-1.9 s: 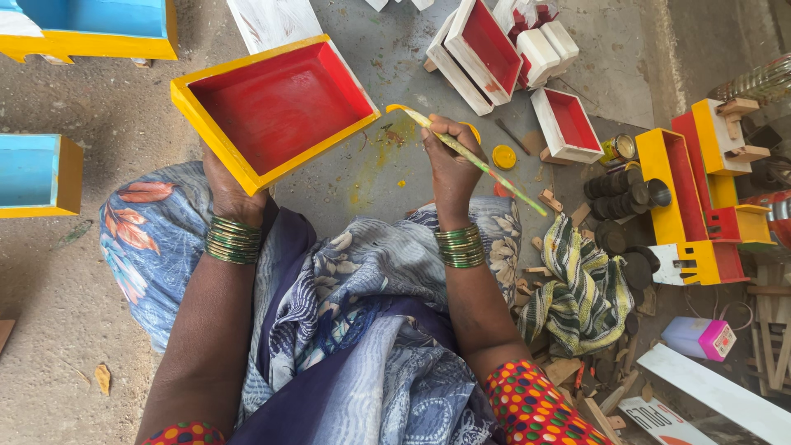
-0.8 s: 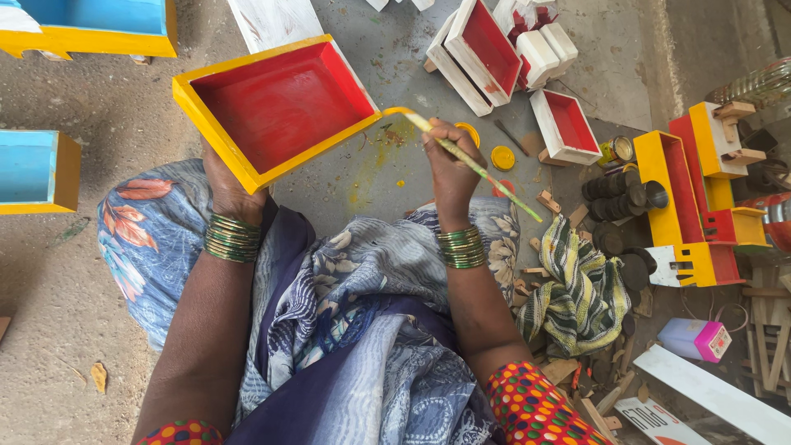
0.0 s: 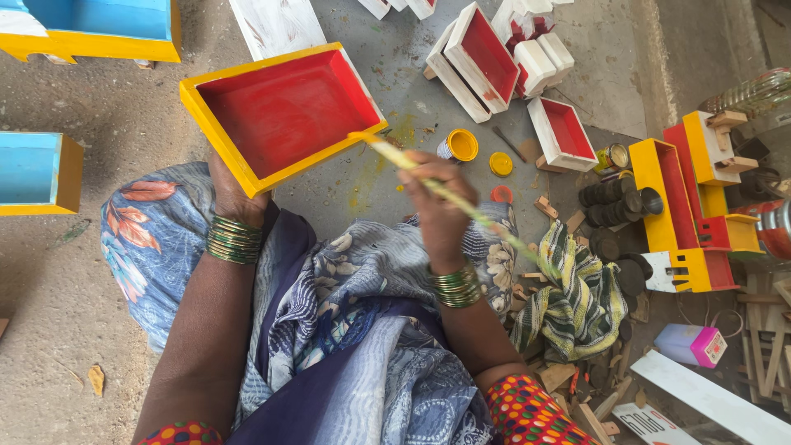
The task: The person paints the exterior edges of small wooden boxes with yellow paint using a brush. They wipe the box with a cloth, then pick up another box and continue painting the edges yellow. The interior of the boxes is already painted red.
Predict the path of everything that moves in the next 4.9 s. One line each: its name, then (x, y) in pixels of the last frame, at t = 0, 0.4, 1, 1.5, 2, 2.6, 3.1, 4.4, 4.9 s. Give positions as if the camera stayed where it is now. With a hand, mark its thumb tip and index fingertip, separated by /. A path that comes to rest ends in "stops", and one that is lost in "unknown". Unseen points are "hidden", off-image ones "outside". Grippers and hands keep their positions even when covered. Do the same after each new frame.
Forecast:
yellow wooden box with red interior: (284, 116) (276, 118) (255, 124) (251, 122) (278, 129) (289, 131) stops
long green and yellow paintbrush: (452, 199) (532, 159) (484, 145) (500, 143) (543, 166) (470, 174) (458, 171) (467, 164) (475, 181)
left hand: (221, 121)/(245, 101) (213, 123)/(241, 105) (196, 124)/(230, 111) (193, 125)/(229, 106) (212, 129)/(244, 112) (227, 127)/(259, 110) (227, 126)/(257, 109) (223, 128)/(259, 112) (229, 127)/(259, 111)
right hand: (405, 175)/(415, 170) (492, 145)/(498, 140) (463, 142)/(468, 139) (476, 146)/(481, 143) (503, 144)/(509, 144) (426, 145)/(438, 139) (416, 146)/(427, 140) (420, 138)/(432, 133) (428, 165)/(436, 160)

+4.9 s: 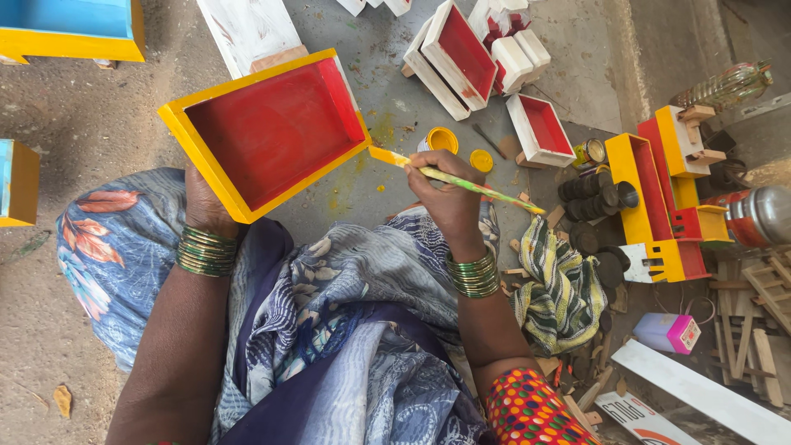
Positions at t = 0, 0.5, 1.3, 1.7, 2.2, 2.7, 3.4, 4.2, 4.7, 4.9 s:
yellow wooden box with red interior: (267, 133) (275, 144) (287, 156) stops
long green and yellow paintbrush: (456, 180) (453, 164) (461, 161) (454, 173) (455, 163) (468, 179) (477, 186) (474, 163) stops
left hand: (201, 130)/(232, 112) (210, 139)/(234, 124) (217, 140)/(244, 127) (220, 137)/(246, 124) (221, 138)/(243, 123) (221, 140)/(244, 124) (222, 141)/(244, 126) stops
right hand: (408, 165)/(416, 160) (404, 136)/(414, 130) (412, 133)/(422, 126) (408, 151)/(417, 146) (409, 134)/(420, 130) (415, 154)/(425, 149) (425, 162)/(433, 157) (422, 131)/(431, 127) (420, 133)/(429, 131) (419, 127)/(430, 124)

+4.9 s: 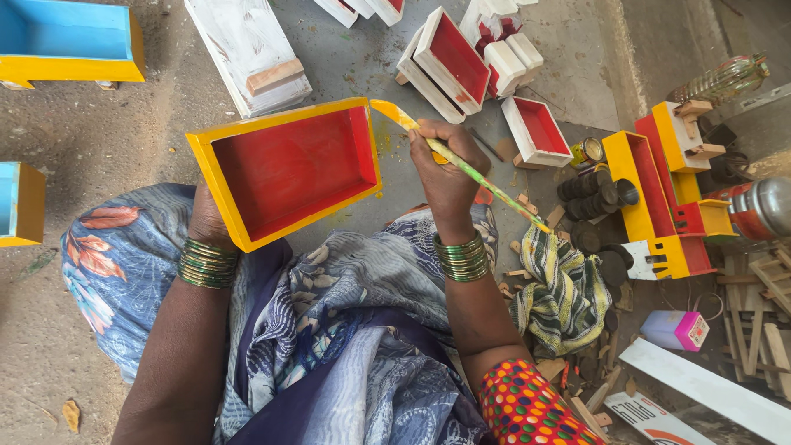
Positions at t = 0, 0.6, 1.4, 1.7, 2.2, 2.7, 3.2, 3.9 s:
yellow wooden box with red interior: (288, 171) (288, 170) (286, 170) (287, 167) (267, 156) (222, 141) (221, 152) (221, 139)
long green and yellow paintbrush: (462, 164) (458, 164) (461, 158) (455, 179) (501, 194) (473, 159) (454, 175) (458, 170)
left hand: (224, 157)/(244, 144) (223, 157)/(245, 143) (219, 156)/(242, 145) (222, 154)/(243, 139) (199, 150)/(234, 135) (154, 149)/(192, 136) (150, 157)/(189, 142) (142, 147)/(185, 127)
right hand: (414, 133)/(424, 130) (410, 134)/(420, 131) (410, 134)/(418, 130) (405, 158)/(415, 154) (446, 180)/(456, 178) (479, 149)/(476, 153) (459, 172)/(450, 175) (504, 158)/(499, 164)

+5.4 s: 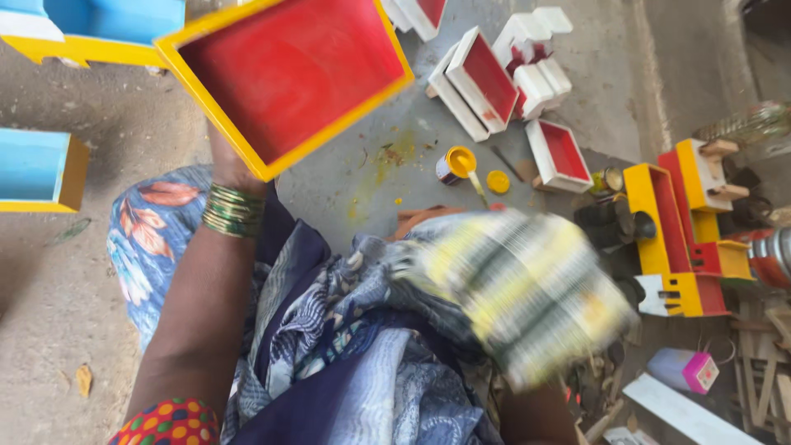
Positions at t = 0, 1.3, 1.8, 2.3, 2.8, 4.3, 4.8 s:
yellow wooden box with red interior: (288, 74) (306, 116) (306, 119) (322, 128) (326, 134) (283, 100) (287, 114)
yellow, white and dark striped cloth: (513, 287) (428, 267) (439, 251) (424, 242) (405, 223) (433, 256) (437, 257)
left hand: (213, 81)/(245, 58) (226, 108)/(261, 92) (220, 110)/(251, 91) (252, 115)/(272, 107) (253, 119)/(274, 115) (232, 115)/(264, 93) (233, 123)/(263, 103)
right hand: (565, 263)/(551, 252) (450, 304)/(449, 291) (516, 205)/(473, 204) (417, 195)/(416, 172) (393, 160)/(372, 142) (440, 248)/(438, 220) (445, 247)/(444, 220)

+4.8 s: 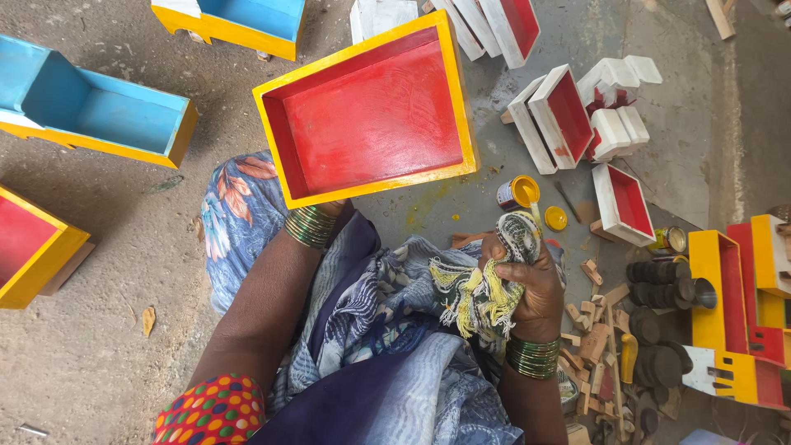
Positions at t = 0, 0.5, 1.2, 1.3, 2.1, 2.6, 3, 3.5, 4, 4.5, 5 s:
yellow wooden box with red interior: (367, 114) (362, 91) (350, 99) (348, 101) (327, 97) (318, 93) (319, 94) (338, 102) (357, 116) (368, 143) (374, 168)
yellow, white and dark striped cloth: (492, 278) (494, 279) (480, 280) (477, 281) (473, 270) (464, 274) (462, 275) (468, 270) (480, 271) (477, 238) (461, 239)
left hand: (318, 114)/(348, 100) (309, 118)/(336, 103) (288, 109)/(322, 93) (289, 110)/(320, 92) (272, 102)/(303, 86) (263, 101)/(295, 86) (263, 102)/(298, 87) (275, 105)/(306, 87) (294, 112)/(323, 96) (306, 119)/(337, 112) (318, 128)/(345, 125)
right hand: (500, 270)/(504, 243) (517, 259)/(518, 240) (503, 259)/(506, 233) (503, 259)/(504, 238) (511, 240)/(505, 233) (492, 240)/(493, 229) (492, 239)/(492, 229) (497, 240)/(495, 231) (518, 241)/(508, 237) (474, 191)/(473, 168) (457, 188)/(452, 164)

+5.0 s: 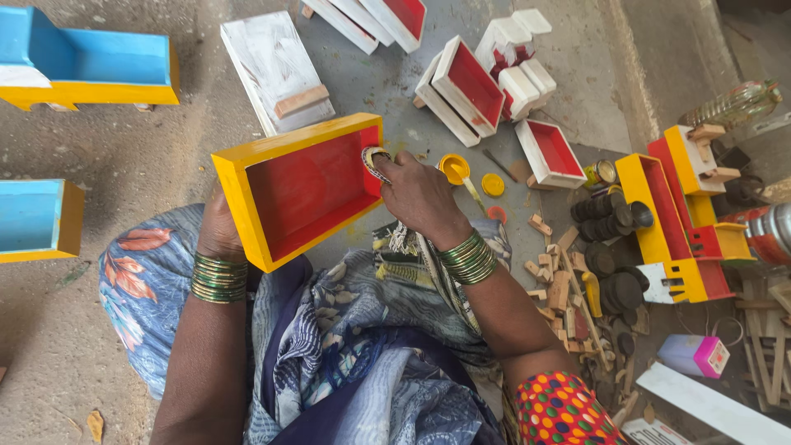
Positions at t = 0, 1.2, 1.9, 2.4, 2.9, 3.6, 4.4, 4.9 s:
yellow wooden box with red interior: (303, 189) (321, 206) (336, 203) (318, 186) (299, 168) (305, 156) (217, 154) (240, 170)
yellow, white and dark striped cloth: (408, 235) (378, 237) (344, 250) (444, 270) (625, 342) (576, 337) (541, 338) (541, 338)
left hand: (230, 167)/(259, 155) (268, 181)/(275, 173) (278, 180)/(291, 175) (251, 165)/(276, 153) (243, 164)/(267, 145) (237, 175)/(260, 153) (160, 178)/(195, 155) (176, 178)/(213, 162)
right hand: (389, 187)/(378, 165) (376, 203)/(353, 181) (339, 230)/(309, 207) (487, 239)/(467, 222) (701, 319)/(712, 330) (629, 292)/(646, 316) (478, 181)/(466, 187) (473, 196)/(462, 199)

